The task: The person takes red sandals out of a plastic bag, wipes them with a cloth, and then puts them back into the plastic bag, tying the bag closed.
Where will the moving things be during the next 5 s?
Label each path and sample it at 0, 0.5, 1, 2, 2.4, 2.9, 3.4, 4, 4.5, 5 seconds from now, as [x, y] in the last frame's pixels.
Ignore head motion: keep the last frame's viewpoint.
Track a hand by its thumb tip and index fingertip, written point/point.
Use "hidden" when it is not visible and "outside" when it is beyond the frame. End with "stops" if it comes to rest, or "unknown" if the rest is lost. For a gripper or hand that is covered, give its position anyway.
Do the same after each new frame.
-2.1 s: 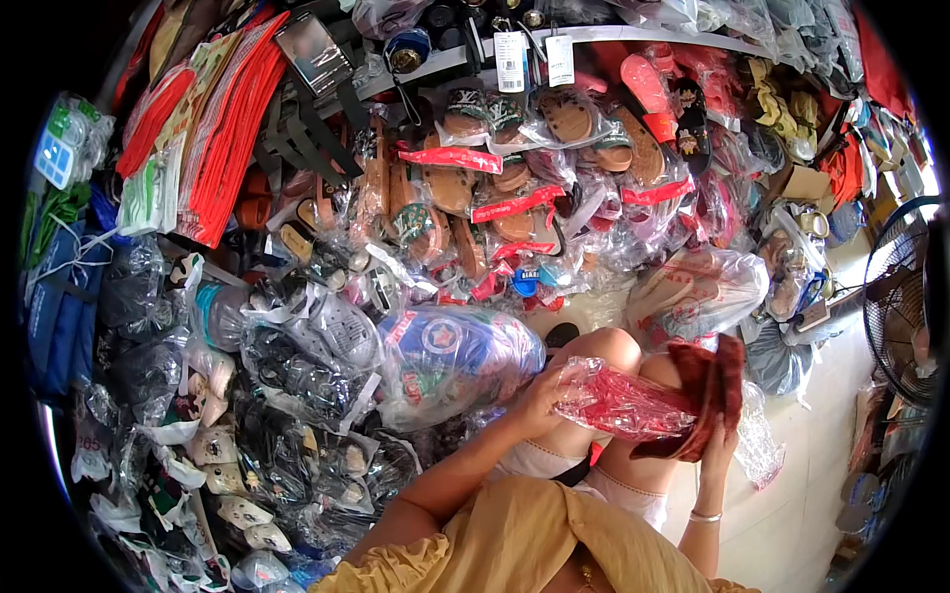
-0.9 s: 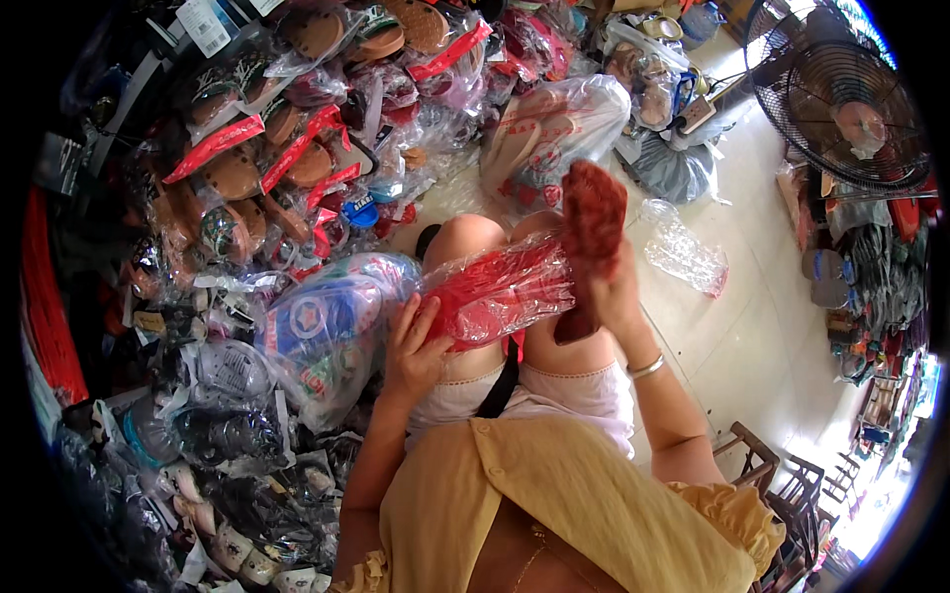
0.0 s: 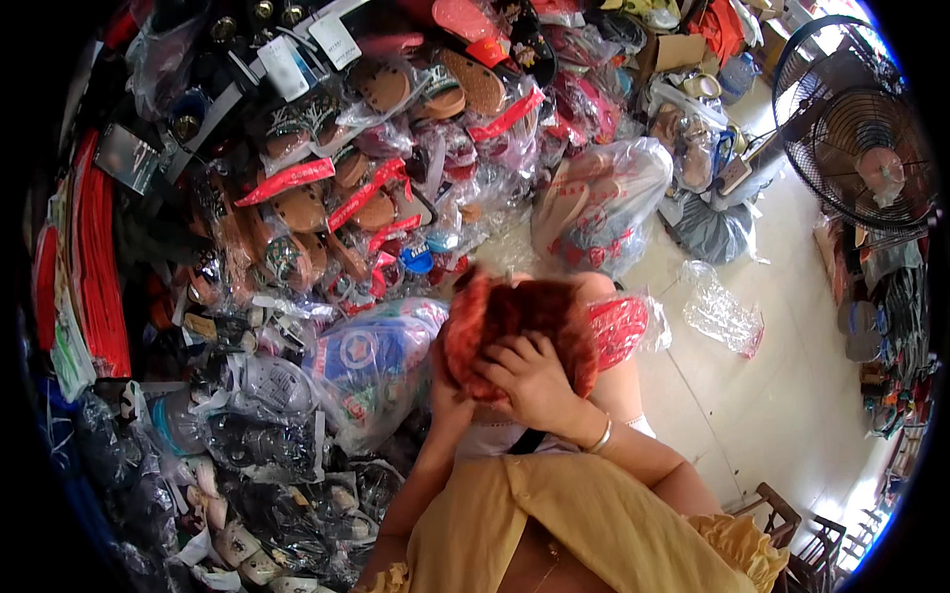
red sandals in clear plastic bag: [606, 329] [516, 363] [538, 354] [529, 356] [548, 344] [559, 316] [531, 343] [539, 345] [540, 347] [598, 325]
rust-red fuzzy cloth: [517, 326] [579, 303] [575, 302] [587, 290] [611, 267] [654, 257] [603, 269] [635, 295] [625, 285] [496, 313]
left hand: [489, 379]/[450, 337] [484, 371]/[466, 339] [492, 366]/[470, 332] [488, 366]/[470, 332] [493, 364]/[481, 335] [478, 357]/[472, 341] [475, 390]/[476, 396] [477, 385]/[471, 391] [463, 388]/[462, 392] [476, 365]/[461, 332]
right hand: [492, 400]/[484, 366] [555, 343]/[561, 323] [633, 315]/[623, 290] [593, 343]/[587, 307] [642, 289]/[632, 276] [671, 262]/[641, 240] [598, 315]/[597, 290] [631, 352]/[636, 318] [629, 314]/[622, 297] [524, 377]/[518, 349]

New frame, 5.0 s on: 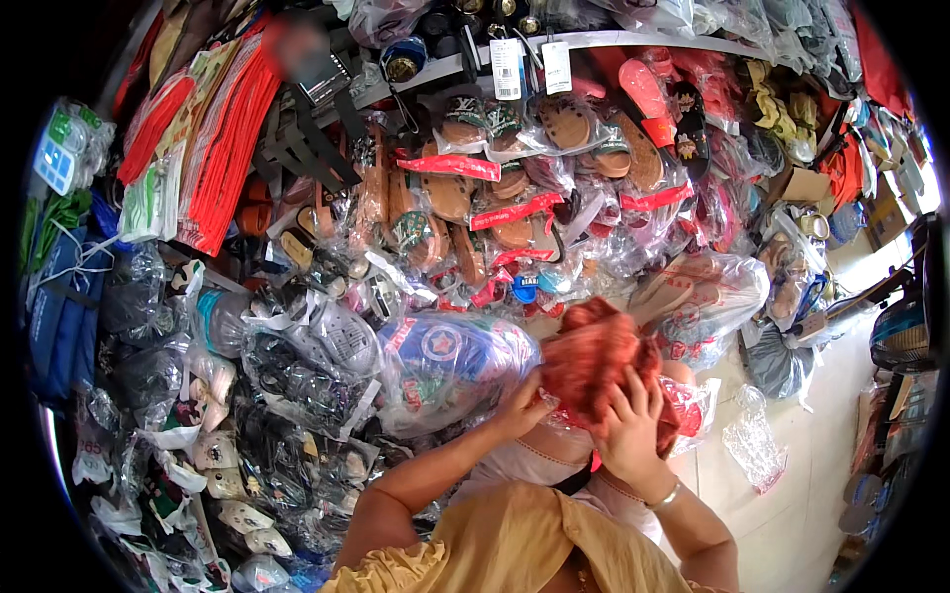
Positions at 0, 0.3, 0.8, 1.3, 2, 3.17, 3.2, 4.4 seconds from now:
red sandals in clear plastic bag: [671, 408] [586, 397] [659, 407] [594, 400] [623, 421] [607, 405] [609, 405] [613, 410]
rust-red fuzzy cloth: [598, 363] [646, 390] [563, 395] [675, 417] [744, 430] [660, 420] [669, 411] [680, 408]
left hand: [554, 401]/[554, 367] [544, 410]/[554, 381] [530, 392]/[541, 373] [544, 382]/[545, 358] [685, 429]/[698, 425] [603, 439]/[625, 370] [606, 441]/[626, 369] [612, 443]/[624, 370]
right hand: [596, 427]/[603, 401] [669, 442]/[674, 417] [591, 445]/[585, 413] [715, 434]/[710, 411] [775, 451]/[772, 415] [636, 436]/[649, 418] [650, 427]/[664, 410] [675, 406]/[686, 392]

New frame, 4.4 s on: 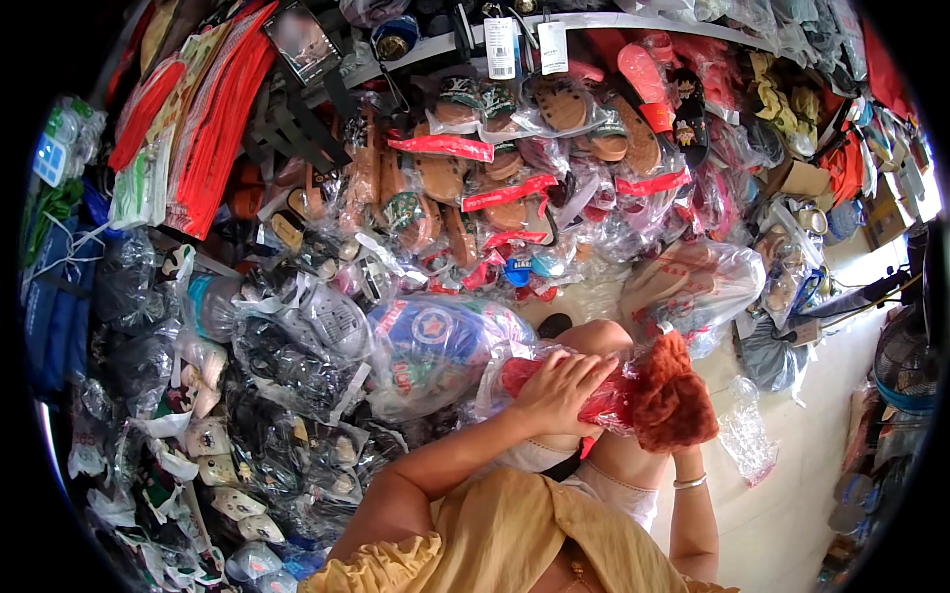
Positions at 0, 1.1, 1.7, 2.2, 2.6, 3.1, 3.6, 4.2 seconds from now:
red sandals in clear plastic bag: [601, 397] [634, 398] [610, 392] [621, 390] [603, 381] [624, 397] stops
rust-red fuzzy cloth: [669, 396] [709, 399] [706, 443] [731, 431] [702, 369] [682, 390] [679, 372] [689, 392]
left hand: [600, 431]/[612, 357] [601, 424]/[622, 355] [666, 436]/[700, 413] [694, 430]/[699, 426] [679, 443]/[682, 441] [613, 435]/[640, 369] [623, 428]/[643, 364] [627, 429]/[647, 366]
right hand: [665, 394]/[676, 380] [711, 424]/[707, 403] [722, 451]/[718, 429] [723, 459]/[726, 436] [657, 410]/[669, 383] [672, 397]/[689, 382] [665, 401]/[680, 382] [680, 393]/[694, 375]

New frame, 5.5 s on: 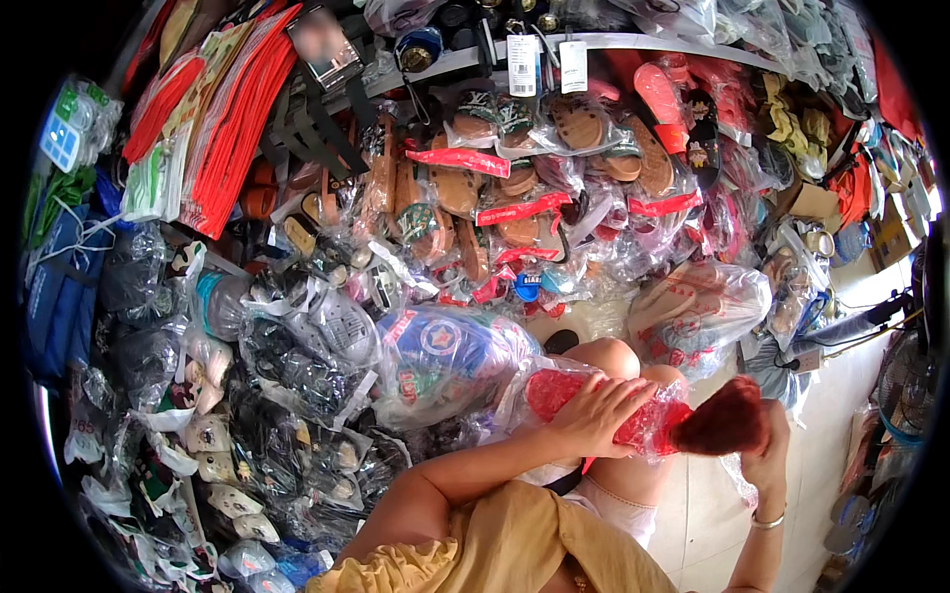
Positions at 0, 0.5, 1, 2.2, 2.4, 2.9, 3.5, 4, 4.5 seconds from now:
red sandals in clear plastic bag: [620, 415] [623, 411] [565, 394] [594, 400] [621, 403] [609, 412] [626, 432] [594, 391] [605, 412]
rust-red fuzzy cloth: [723, 420] [718, 410] [646, 411] [658, 392] [678, 395] [675, 386] [743, 419] [667, 396] [681, 437]
left hand: [632, 452]/[652, 381] [629, 449]/[649, 380] [627, 444]/[642, 388] [651, 499]/[667, 491] [618, 417]/[633, 373] [595, 421]/[608, 352] [597, 437]/[620, 396] [618, 441]/[624, 432] [609, 435]/[643, 394]
right hand: [732, 435]/[746, 408] [712, 416]/[723, 397] [630, 466]/[648, 433] [644, 427]/[666, 401] [666, 428]/[686, 409] [659, 434]/[671, 414] [751, 427]/[768, 408] [661, 420]/[673, 393] [675, 455]/[692, 439]

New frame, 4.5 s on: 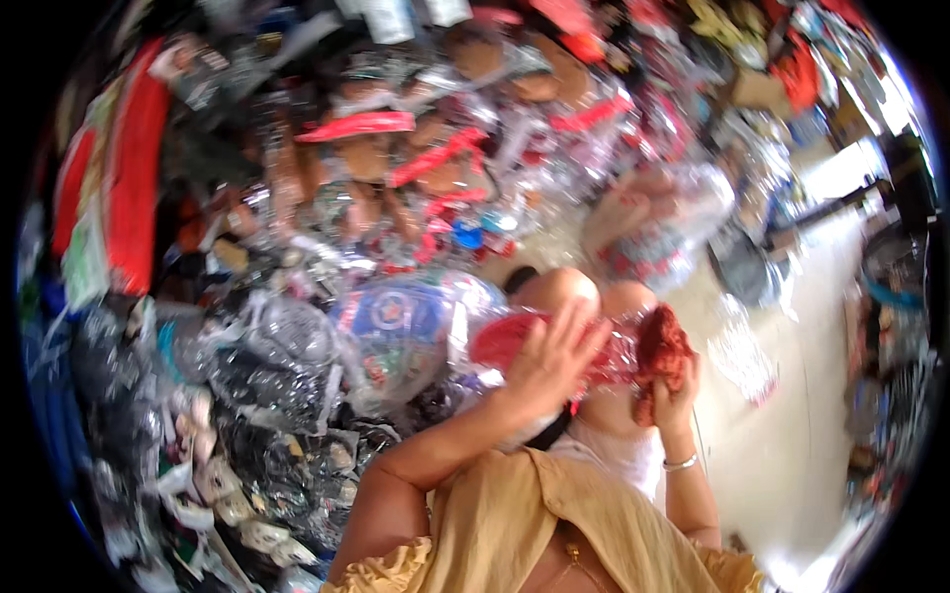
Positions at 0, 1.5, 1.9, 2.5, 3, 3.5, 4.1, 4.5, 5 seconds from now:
red sandals in clear plastic bag: [572, 348] [573, 345] [586, 344] [576, 347] [565, 346] [561, 346] [546, 302] [587, 206] [508, 49]
rust-red fuzzy cloth: [662, 356] [638, 300] [676, 311] [691, 323] [665, 325] [659, 322] [658, 320] [639, 333] [663, 225]
left hand: [582, 372]/[604, 321] [590, 373]/[602, 318] [588, 374]/[599, 316] [592, 419]/[607, 375] [585, 361]/[586, 367] [560, 404]/[569, 392] [588, 370]/[578, 358] [597, 269]/[541, 214] [527, 42]/[514, 30]
right hand: [660, 376]/[674, 355] [645, 326]/[659, 308] [676, 343]/[687, 325] [698, 329]/[702, 310] [671, 348]/[677, 331] [635, 390]/[669, 339] [630, 371]/[659, 343] [620, 314]/[630, 254] [653, 241]/[660, 212]

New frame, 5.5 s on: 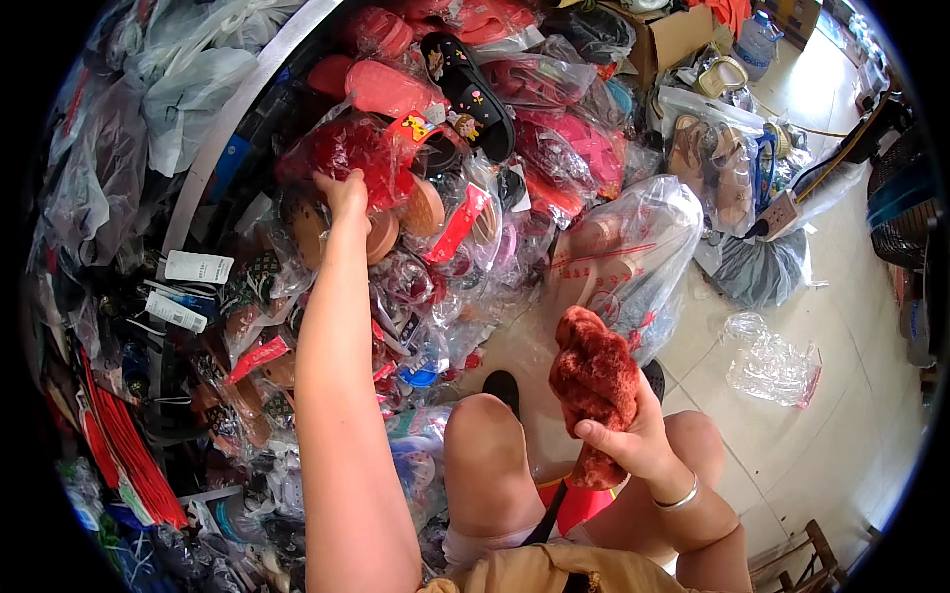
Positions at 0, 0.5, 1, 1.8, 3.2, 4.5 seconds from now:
red sandals in clear plastic bag: [353, 157] [352, 168] [378, 192] stops
rust-red fuzzy cloth: [594, 385] [595, 389] [607, 366] [599, 342] [581, 363] [564, 359]
coral pink sandals in plastic wrap: [392, 92] [392, 92] [400, 91] [389, 93] [299, 176] [299, 176]
maroon sandals in clear plastic bag: [531, 80] [531, 80] [531, 80] [531, 80] [531, 80] [521, 96]
left hand: [353, 168]/[324, 171] [354, 176]/[325, 155] [431, 95]/[398, 107] [371, 81]/[345, 87] [409, 163]/[398, 121] [496, 148]/[502, 127]
right hand: [580, 431]/[594, 360] [584, 437]/[596, 363] [601, 425]/[615, 357] [597, 389]/[608, 344] [573, 413]/[589, 350] [555, 416]/[567, 354]

